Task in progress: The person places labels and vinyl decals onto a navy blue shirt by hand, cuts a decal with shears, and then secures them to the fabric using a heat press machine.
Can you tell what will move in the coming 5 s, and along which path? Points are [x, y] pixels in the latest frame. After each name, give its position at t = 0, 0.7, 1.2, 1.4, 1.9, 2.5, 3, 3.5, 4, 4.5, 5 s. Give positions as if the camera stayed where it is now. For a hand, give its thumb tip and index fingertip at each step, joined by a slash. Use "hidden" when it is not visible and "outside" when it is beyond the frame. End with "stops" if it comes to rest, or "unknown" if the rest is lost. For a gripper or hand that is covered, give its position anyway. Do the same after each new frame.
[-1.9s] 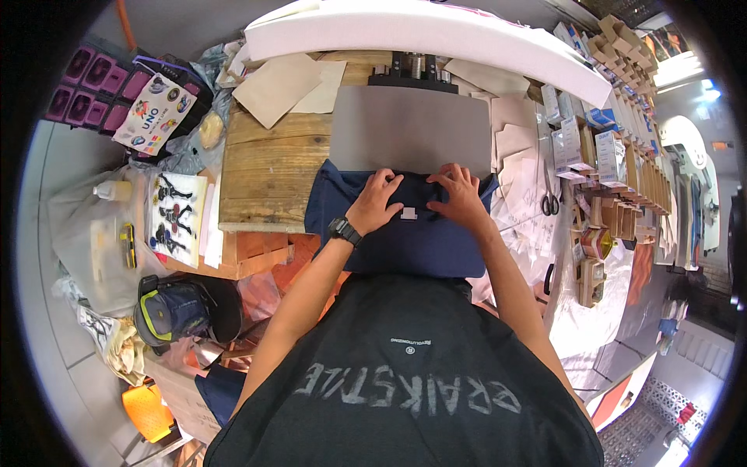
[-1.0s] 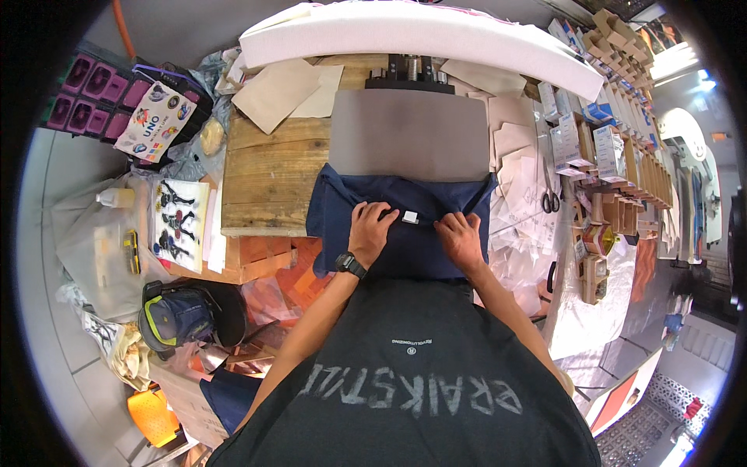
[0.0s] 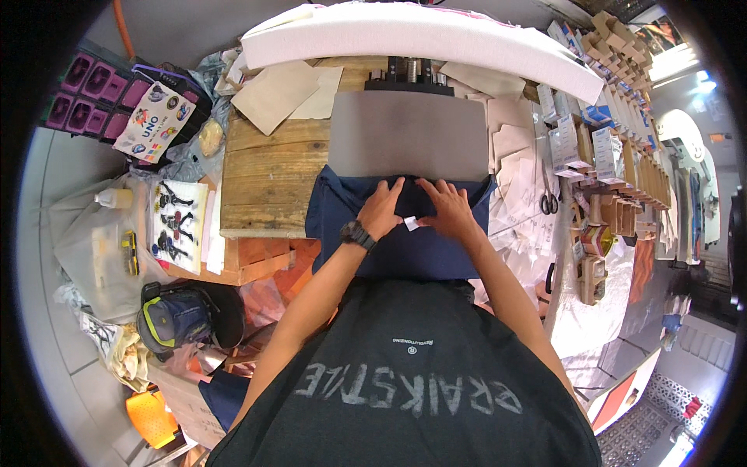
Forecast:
left hand: [399, 218]/[400, 180] [407, 214]/[409, 193] [408, 212]/[395, 180] [397, 205]/[394, 176] [395, 215]/[392, 190] [397, 226]/[391, 220] [400, 222]/[400, 175] [401, 220]/[397, 176] [398, 201]/[397, 167] [400, 202]/[407, 181] [402, 219]/[399, 186]
right hand: [423, 221]/[422, 181] [416, 216]/[415, 199] [424, 208]/[424, 179] [426, 215]/[428, 183] [432, 222]/[429, 194] [435, 222]/[438, 221] [424, 219]/[422, 189] [423, 223]/[423, 184] [413, 193]/[417, 172] [404, 208]/[410, 181] [407, 217]/[417, 183]

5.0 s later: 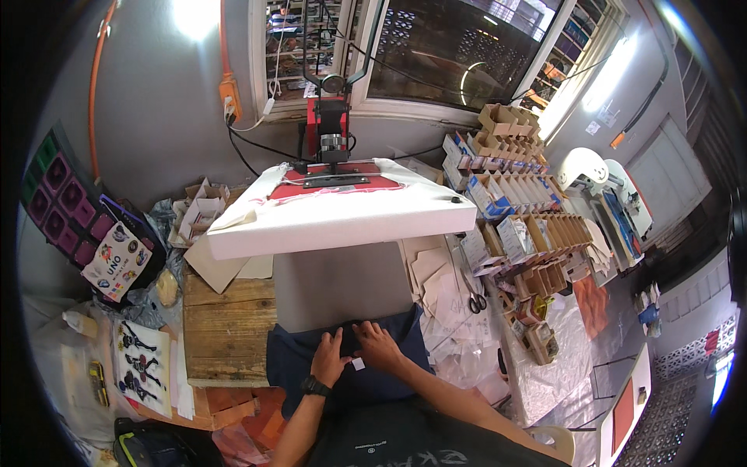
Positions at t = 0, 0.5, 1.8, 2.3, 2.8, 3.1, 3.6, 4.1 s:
left hand: [350, 358]/[341, 331] [347, 359]/[338, 327] [356, 350]/[351, 340] [353, 355]/[351, 344] [353, 345]/[347, 343] [354, 345]/[349, 344] [349, 349]/[338, 323] [350, 359]/[339, 324]
right hand: [354, 355]/[356, 326] [369, 350]/[363, 322] [393, 377]/[385, 368] [378, 370]/[368, 358] [379, 370]/[368, 357] [378, 370]/[369, 360] [367, 346]/[363, 323] [371, 348]/[359, 322]

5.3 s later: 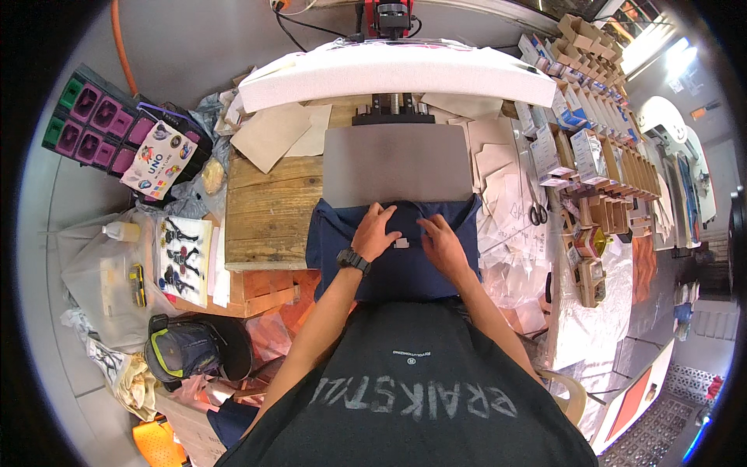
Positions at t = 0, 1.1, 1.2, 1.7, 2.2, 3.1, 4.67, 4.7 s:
left hand: [398, 232]/[394, 207] [400, 218]/[394, 195] [401, 221]/[399, 199] [393, 234]/[391, 209] [393, 238]/[386, 209] [398, 228]/[395, 226] [472, 248]/[475, 246] [476, 244]/[478, 241]
right hand: [424, 239]/[420, 217] [403, 224]/[411, 204] [393, 226]/[398, 201] [395, 243]/[404, 208] [404, 236]/[407, 207] [430, 231]/[426, 218] [530, 241]/[528, 235] [534, 240]/[532, 234]

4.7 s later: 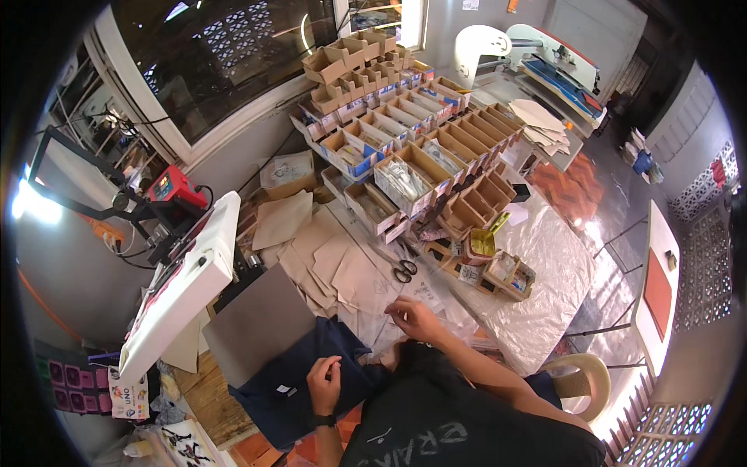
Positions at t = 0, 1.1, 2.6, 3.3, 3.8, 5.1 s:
PILIPINAS vinyl decal: hidden hidden [410, 108] [404, 104] [380, 247] [430, 138]
left hand: [337, 363]/[338, 358] [354, 345]/[353, 341] [373, 349]/[370, 348] [375, 340]/[374, 337] [357, 281]/[362, 276] [367, 206]/[370, 215]
right hand: [394, 317]/[388, 313] [416, 122]/[409, 121] [413, 105]/[417, 108] [408, 104]/[410, 105] [391, 242]/[390, 238] [431, 145]/[433, 146]

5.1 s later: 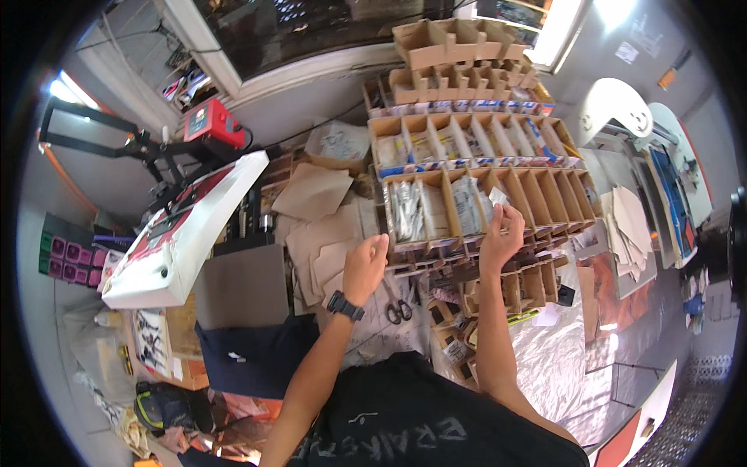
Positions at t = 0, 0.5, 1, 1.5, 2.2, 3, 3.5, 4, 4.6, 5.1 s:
PILIPINAS vinyl decal: [498, 197] [354, 328] [272, 320] [239, 308] [212, 344] [209, 359] [208, 358] [212, 354] [227, 354] [236, 364]
black-handled shears: [394, 302] [394, 302] [401, 295] [337, 325] [274, 392] [272, 397] [273, 393] [276, 389] [279, 392] [286, 395]
left hand: [384, 239]/[387, 247] [334, 333]/[336, 323] [275, 338]/[267, 315] [251, 333]/[230, 306] [237, 372]/[200, 343] [236, 382]/[197, 355] [235, 382]/[197, 355] [237, 379]/[199, 349] [250, 381]/[213, 349] [258, 389]/[221, 359]
right hand: [494, 207]/[497, 208] [355, 331]/[350, 320] [406, 306]/[412, 293] [332, 341]/[347, 311] [277, 430]/[286, 388] [276, 425]/[281, 394] [276, 424]/[283, 391] [279, 419]/[287, 390] [278, 417]/[289, 387] [282, 418]/[295, 388]

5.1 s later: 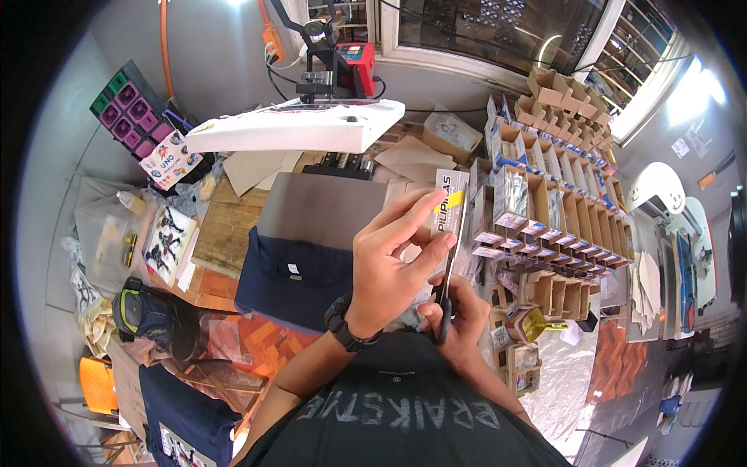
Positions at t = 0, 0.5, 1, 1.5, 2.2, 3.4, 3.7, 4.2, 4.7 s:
PILIPINAS vinyl decal: [451, 203] [452, 211] [437, 212] [413, 241] [373, 215] [381, 208] [380, 210] [383, 214] [395, 270]
black-handled shears: [449, 269] [451, 272] [454, 252] [479, 214] [417, 272] [419, 267] [420, 267] [440, 250] [454, 269]
left hand: [446, 242]/[439, 193] [448, 250]/[443, 203] [442, 246]/[434, 203] [426, 244]/[409, 204] [389, 224]/[353, 185] [399, 216]/[369, 180] [398, 216]/[367, 182] [399, 222]/[373, 194] [400, 284]/[399, 276]
right hand: [412, 306]/[432, 280] [414, 307]/[435, 282] [436, 260]/[447, 253] [448, 241]/[453, 214] [392, 325]/[400, 282] [392, 312]/[407, 280] [391, 310]/[405, 281] [429, 258]/[446, 241] [447, 278]/[450, 262]

